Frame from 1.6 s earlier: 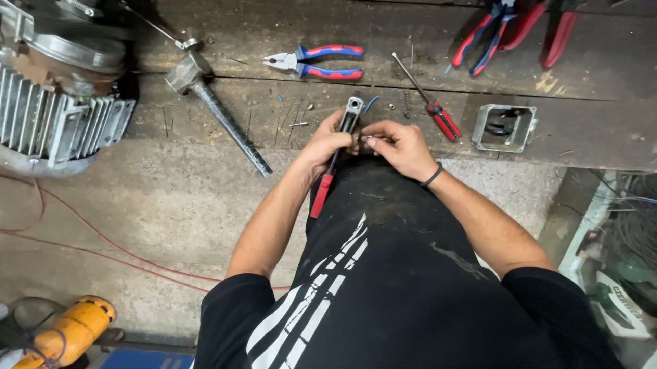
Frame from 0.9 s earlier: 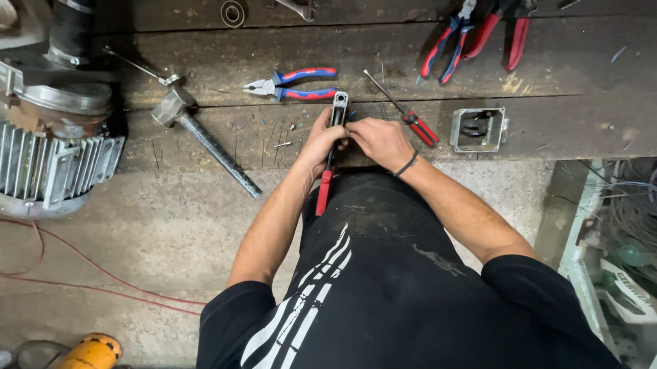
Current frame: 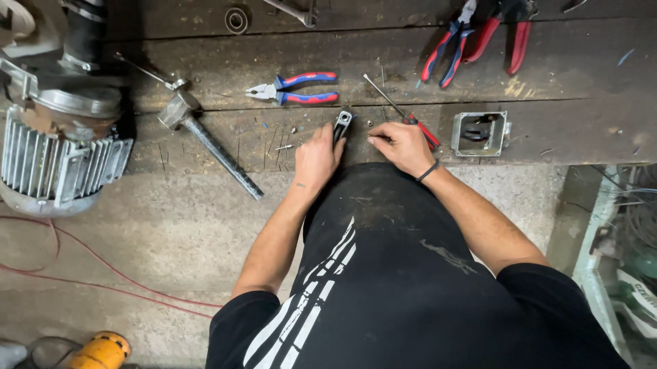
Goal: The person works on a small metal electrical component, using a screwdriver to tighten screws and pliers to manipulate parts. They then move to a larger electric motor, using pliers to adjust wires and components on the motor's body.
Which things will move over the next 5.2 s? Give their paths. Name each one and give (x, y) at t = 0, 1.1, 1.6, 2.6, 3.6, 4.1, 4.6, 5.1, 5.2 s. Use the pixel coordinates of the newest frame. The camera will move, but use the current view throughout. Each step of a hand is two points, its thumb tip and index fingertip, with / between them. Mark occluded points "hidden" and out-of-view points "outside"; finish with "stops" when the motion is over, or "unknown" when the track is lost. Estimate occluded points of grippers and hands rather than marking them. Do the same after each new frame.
small metal rivet gun jaw piece: hidden (355, 144) (359, 147) (362, 150) (363, 166) (356, 167) hidden hidden hidden
left hand: (344, 143)/(331, 127) (351, 145)/(350, 138) (355, 150)/(352, 142) (360, 153)/(359, 145) (362, 169)/(361, 145) (356, 172)/(358, 143) (336, 159)/(326, 132) stops
right hand: (372, 139)/(369, 134) (362, 146)/(355, 140) (363, 148)/(361, 140) (363, 150)/(364, 147) (365, 165)/(360, 160) (358, 166)/(353, 161) (344, 125)/(347, 119) stops

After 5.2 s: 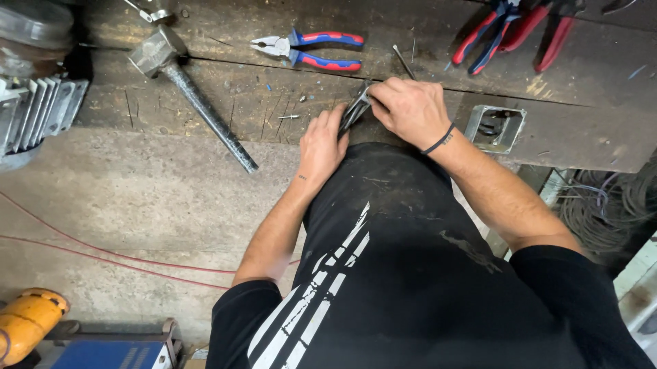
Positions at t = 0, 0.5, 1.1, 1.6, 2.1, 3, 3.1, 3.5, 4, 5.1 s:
hand rivet gun with red handles: (350, 117) (351, 117) (354, 116) (366, 131) (371, 179) (374, 102) (365, 94) (367, 112) (351, 117) (365, 80)
left hand: (346, 135)/(344, 105) (346, 136)/(343, 106) (348, 138)/(345, 105) (358, 151)/(357, 116) (379, 203)/(382, 146) (356, 124)/(365, 86) (353, 115)/(355, 70) (348, 99)/(368, 68) (362, 119)/(351, 95) (361, 109)/(353, 67)
right hand: (371, 101)/(374, 95) (381, 105)/(378, 81) (391, 110)/(390, 90) (378, 130)/(378, 91) (394, 164)/(397, 126) (406, 95)/(399, 87) (393, 104)/(387, 101) (367, 147)/(366, 153) (380, 127)/(375, 120) (414, 107)/(403, 91)

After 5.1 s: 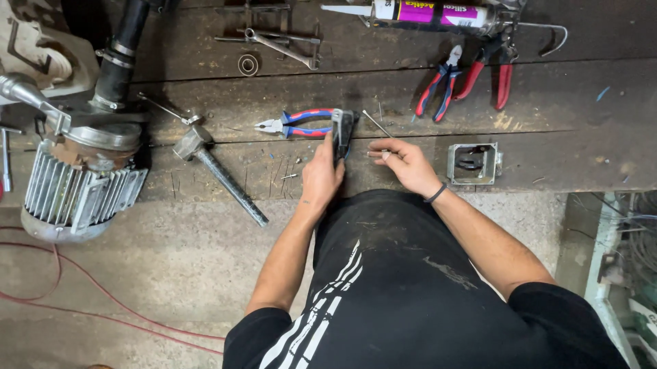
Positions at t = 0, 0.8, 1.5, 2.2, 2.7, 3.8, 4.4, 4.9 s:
hand rivet gun with red handles: (341, 141) (364, 166) (369, 162) (382, 154) stops
small metal rivet gun jaw piece: (385, 155) (395, 156) (397, 161) hidden hidden (387, 165) (384, 165) (384, 170)
left hand: (341, 163)/(329, 133) (354, 190)/(343, 172) (360, 185)/(346, 160) (381, 177)/(381, 174) (385, 175)/(382, 169) (383, 169)/(385, 162) (374, 167)/(379, 157) (381, 175)/(379, 167)
right hand: (384, 155)/(372, 144) (395, 157)/(383, 146) (396, 160)/(383, 146) (399, 166)/(381, 144) (421, 154)/(384, 137) (400, 163)/(387, 128) (391, 170)/(389, 163) (389, 170)/(391, 166)

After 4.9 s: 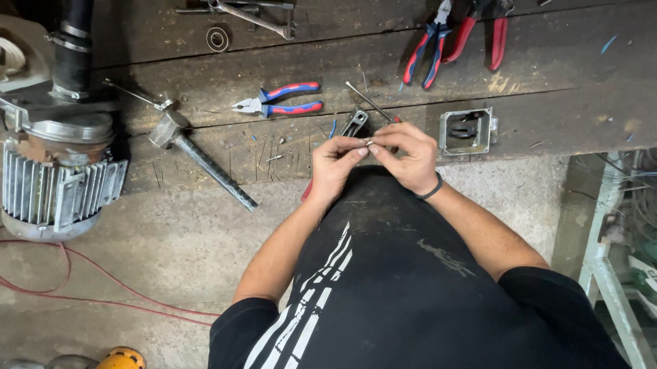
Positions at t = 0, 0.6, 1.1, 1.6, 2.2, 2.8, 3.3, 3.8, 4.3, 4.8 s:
small metal rivet gun jaw piece: (369, 145) (370, 149) (369, 153) (368, 156) (362, 164) (357, 182) (359, 183) (359, 183) (359, 183) (359, 171)
left hand: (366, 149)/(364, 141) (367, 156)/(368, 148) (365, 158)/(366, 149) (366, 161)/(364, 151) (362, 170)/(360, 160) (359, 187)/(353, 179) (360, 187)/(352, 179) (360, 186)/(353, 178) (358, 187)/(352, 179) (359, 178)/(355, 167)
right hand: (372, 144)/(374, 139) (372, 149)/(373, 142) (371, 155)/(371, 147) (369, 158)/(368, 151) (364, 164)/(363, 161) (358, 185)/(357, 178) (360, 184)/(358, 179) (363, 181)/(362, 179) (361, 181)/(361, 179) (360, 170)/(362, 168)

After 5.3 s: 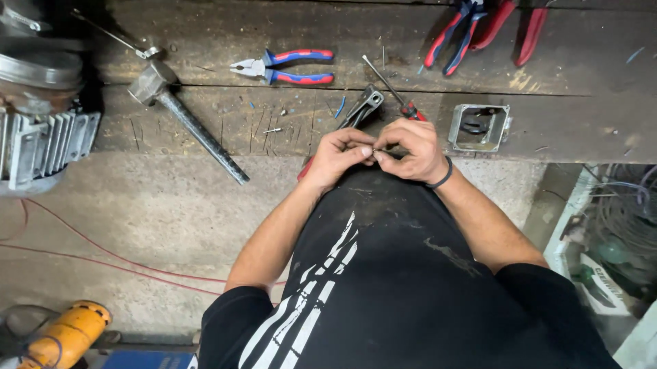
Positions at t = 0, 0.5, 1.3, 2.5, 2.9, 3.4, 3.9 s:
left hand: (371, 152)/(373, 140) (370, 155)/(371, 145) (367, 154)/(367, 143) (366, 157)/(374, 149) (370, 157)/(377, 150) (361, 148)/(371, 137) (353, 148)/(347, 115)
right hand: (373, 151)/(377, 147) (373, 155)/(377, 150) (372, 156)/(374, 150) (371, 160)/(372, 154) (374, 159)/(374, 153) (375, 148)/(377, 141) (375, 108)/(378, 102)

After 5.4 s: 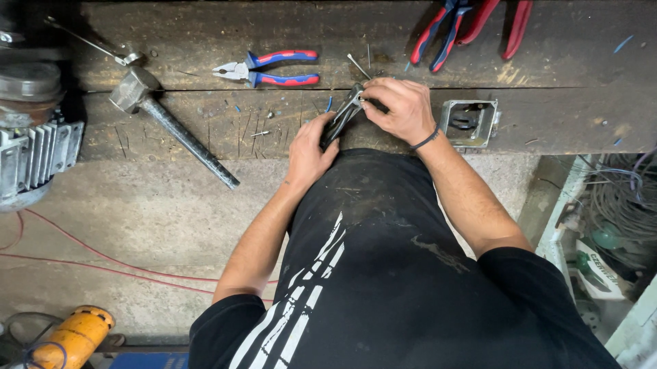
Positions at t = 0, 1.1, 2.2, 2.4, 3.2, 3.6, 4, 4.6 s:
hand rivet gun with red handles: (340, 121) (343, 118) (400, 225) (397, 232) (361, 188) (362, 182) (355, 167) (353, 167)
left hand: (337, 142)/(334, 115) (335, 144)/(333, 112) (373, 266)/(383, 209) (373, 272)/(384, 215) (349, 213)/(355, 165) (349, 209)/(355, 164) (346, 188)/(350, 147) (348, 189)/(350, 148)
right hand: (363, 100)/(363, 95) (377, 101)/(378, 91) (416, 257)/(409, 213) (420, 261)/(411, 222) (377, 191)/(375, 156) (378, 189)/(378, 153) (369, 160)/(369, 125) (368, 155)/(372, 126)

